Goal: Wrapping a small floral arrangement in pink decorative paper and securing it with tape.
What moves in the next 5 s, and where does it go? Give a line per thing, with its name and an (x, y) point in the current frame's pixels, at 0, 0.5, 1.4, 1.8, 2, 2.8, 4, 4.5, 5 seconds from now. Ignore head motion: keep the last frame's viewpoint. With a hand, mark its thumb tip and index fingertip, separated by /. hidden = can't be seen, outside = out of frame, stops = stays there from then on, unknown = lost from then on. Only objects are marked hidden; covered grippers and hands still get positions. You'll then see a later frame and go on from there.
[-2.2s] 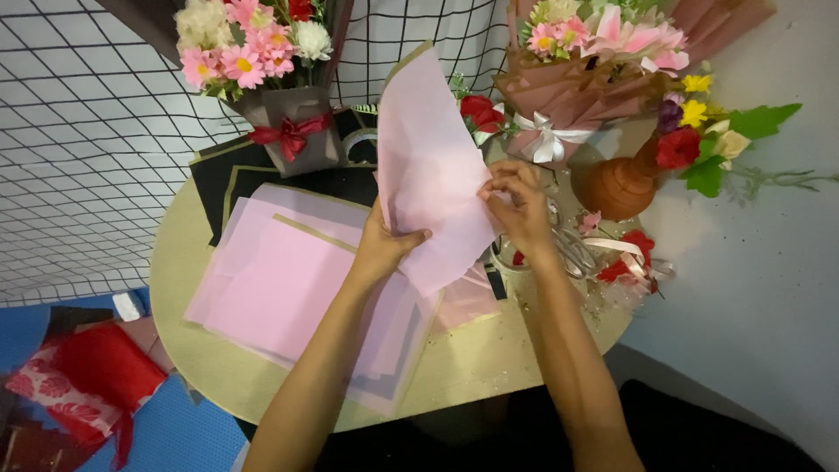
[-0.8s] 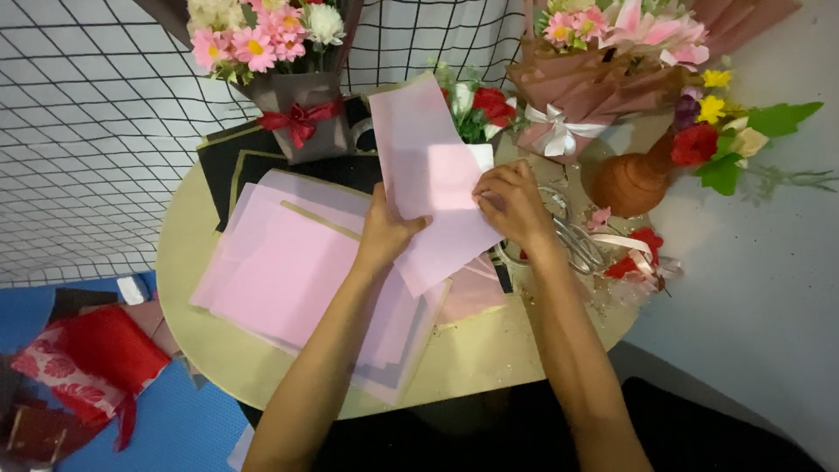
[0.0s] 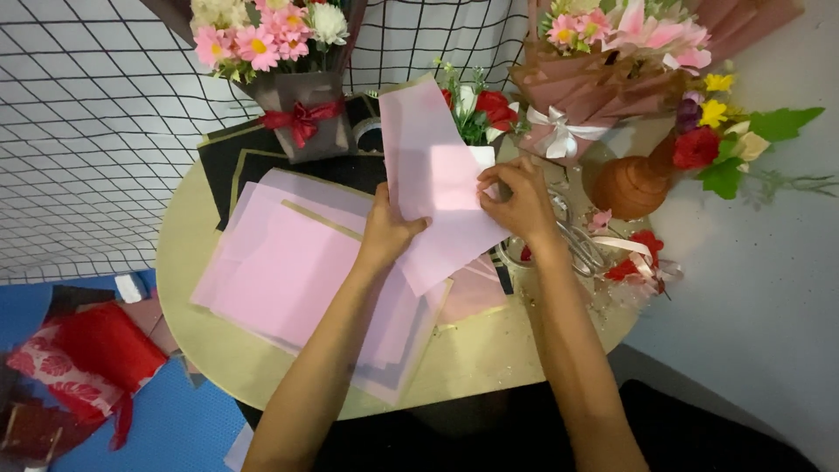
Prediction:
pink wrapping sheet with gold edge: (437, 187) (437, 184) (425, 186) (427, 187) (426, 186) (425, 187) (425, 187) (411, 182) (408, 180)
left hand: (429, 219)/(398, 184) (427, 221)/(398, 185) (463, 227)/(458, 183) (459, 233)/(458, 185) (458, 235)/(457, 187) (454, 235)/(456, 186) (448, 233)/(451, 184) (444, 218)/(451, 182) (444, 217)/(451, 182)
right hand: (480, 197)/(480, 183) (481, 201)/(481, 183) (477, 192)/(469, 191) (486, 192)/(477, 190) (488, 194)/(470, 186) (486, 195)/(469, 193) (492, 199)/(482, 194) (468, 213)/(464, 196) (464, 207)/(460, 201)

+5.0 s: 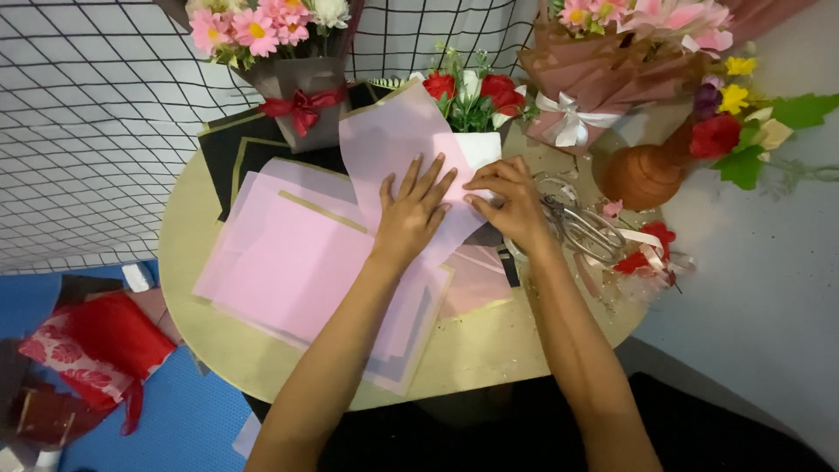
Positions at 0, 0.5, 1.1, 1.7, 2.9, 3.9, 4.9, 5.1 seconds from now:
pink wrapping sheet with gold edge: (410, 168) (412, 168) (411, 168) (412, 166) (410, 165) (416, 172) (460, 176) (453, 176)
left hand: (448, 206)/(455, 171) (446, 207)/(456, 171) (444, 209)/(456, 172) (441, 211)/(456, 172) (440, 214)/(457, 169) (442, 224)/(450, 172) (417, 199)/(401, 181) (404, 199)/(396, 183)
right hand: (468, 196)/(464, 190) (467, 193)/(467, 190) (469, 198)/(467, 192) (469, 187)/(468, 187) (471, 171)/(472, 175) (537, 314)/(540, 296) (490, 180)/(501, 170) (484, 187)/(496, 177)

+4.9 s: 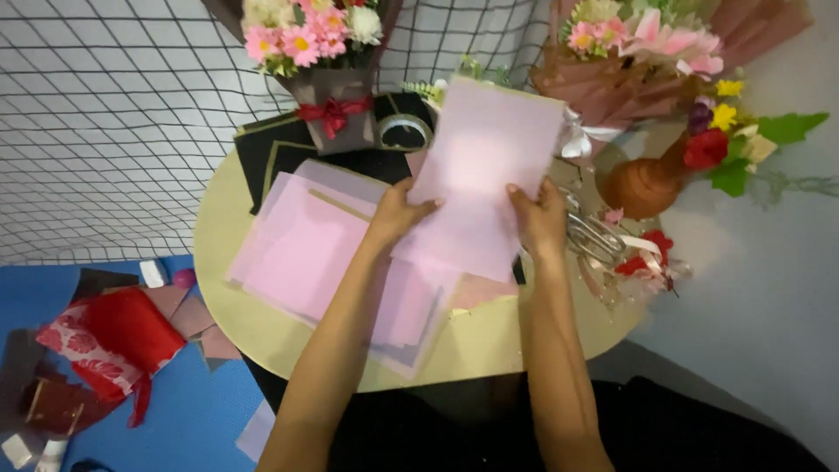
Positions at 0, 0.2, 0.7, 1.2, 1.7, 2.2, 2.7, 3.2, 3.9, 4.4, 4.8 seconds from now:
pink wrapping sheet with gold edge: (478, 178) (476, 179) (447, 201) (454, 179) stops
roll of clear tape: (549, 236) (549, 236) (537, 233) (512, 208) (489, 201) (506, 205) (509, 209) (509, 208) (504, 243) (498, 242) (508, 234)
left hand: (437, 199)/(422, 183) (424, 200)/(417, 185) (425, 200)/(415, 176) (493, 218)/(503, 202) (484, 236)/(494, 214) (474, 223)/(490, 226) (491, 234)/(497, 242) (490, 231)/(496, 239) (491, 252)/(491, 256) (495, 253)/(488, 240) (489, 232)/(497, 211)
right hand: (506, 184)/(516, 176) (499, 191)/(511, 182) (525, 264)/(537, 214) (480, 239)/(510, 176) (484, 218)/(517, 165) (512, 196)/(498, 171) (521, 193)/(500, 175) (523, 195)/(500, 177) (492, 243)/(487, 239) (496, 233)/(497, 239) (542, 216)/(535, 221)

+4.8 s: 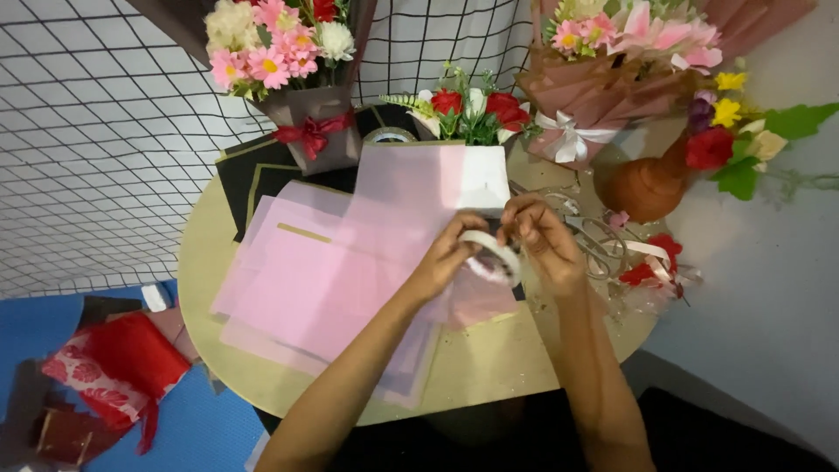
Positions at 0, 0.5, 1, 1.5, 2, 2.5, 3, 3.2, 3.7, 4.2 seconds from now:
roll of clear tape: (489, 257) (494, 266) (489, 275) (505, 283) (499, 279) (497, 285) (508, 273) (501, 269) (501, 261) (499, 258)
metal scissors: (585, 236) (585, 236) (585, 236) (585, 236) (585, 236) (585, 236) (594, 218) (598, 211) (596, 223) (596, 219)
left hand: (476, 249)/(484, 225) (515, 290)/(490, 242) (509, 278)/(483, 248) (525, 293)/(512, 262) (525, 276)/(521, 213) (529, 204)/(533, 207) (516, 157)/(539, 193) (508, 151)/(535, 183) (511, 153)/(535, 182) (525, 189)/(541, 187)
right hand: (528, 232)/(521, 238) (519, 228)/(515, 236) (527, 221)/(524, 229) (526, 202)/(519, 211) (538, 197)/(533, 204) (582, 209)/(574, 203) (600, 231)/(595, 191) (606, 240)/(591, 197) (596, 263)/(579, 216) (591, 251)/(575, 215)

